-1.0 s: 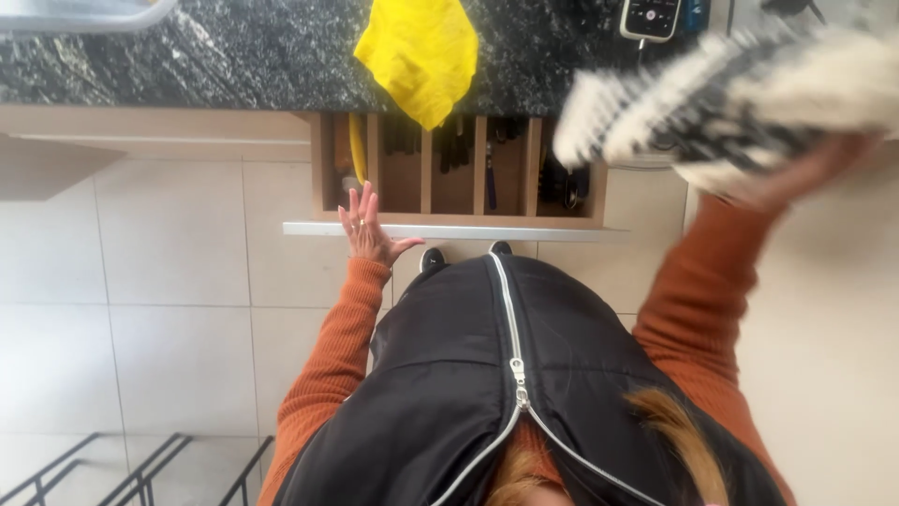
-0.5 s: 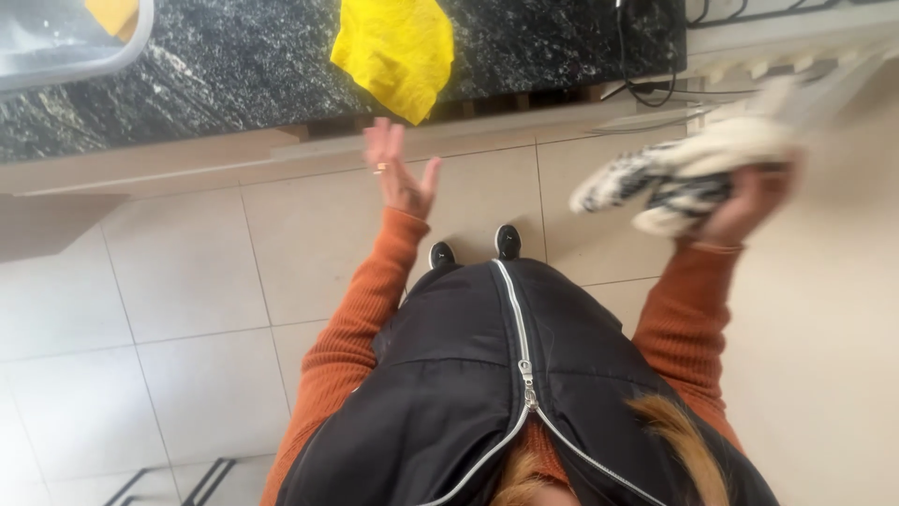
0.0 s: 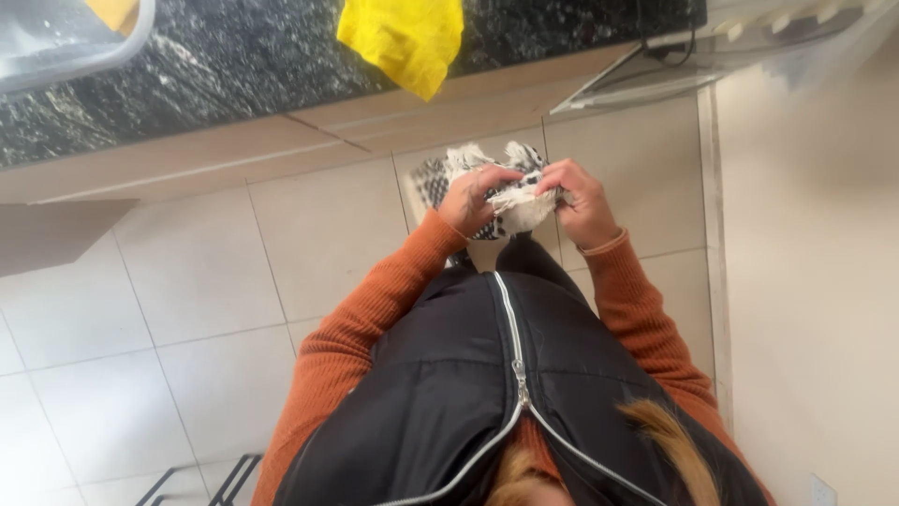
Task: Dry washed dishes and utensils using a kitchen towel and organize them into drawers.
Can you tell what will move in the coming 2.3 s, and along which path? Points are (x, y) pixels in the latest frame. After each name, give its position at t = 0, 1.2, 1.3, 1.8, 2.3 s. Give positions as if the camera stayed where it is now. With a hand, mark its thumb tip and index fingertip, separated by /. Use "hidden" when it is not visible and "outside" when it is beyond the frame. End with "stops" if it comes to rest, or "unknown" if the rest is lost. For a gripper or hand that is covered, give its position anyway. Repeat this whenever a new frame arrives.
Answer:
black and white kitchen towel: (499, 193) (569, 199) (603, 181) (670, 148) (662, 113)
left hand: (511, 201)/(520, 171) (597, 186)/(590, 169) (612, 194)/(610, 157) (583, 163)/(576, 160) (612, 140)/(630, 126)
right hand: (558, 200)/(541, 190) (575, 193)/(583, 178) (606, 187)/(612, 174) (734, 164)/(747, 155) (663, 128)/(687, 97)

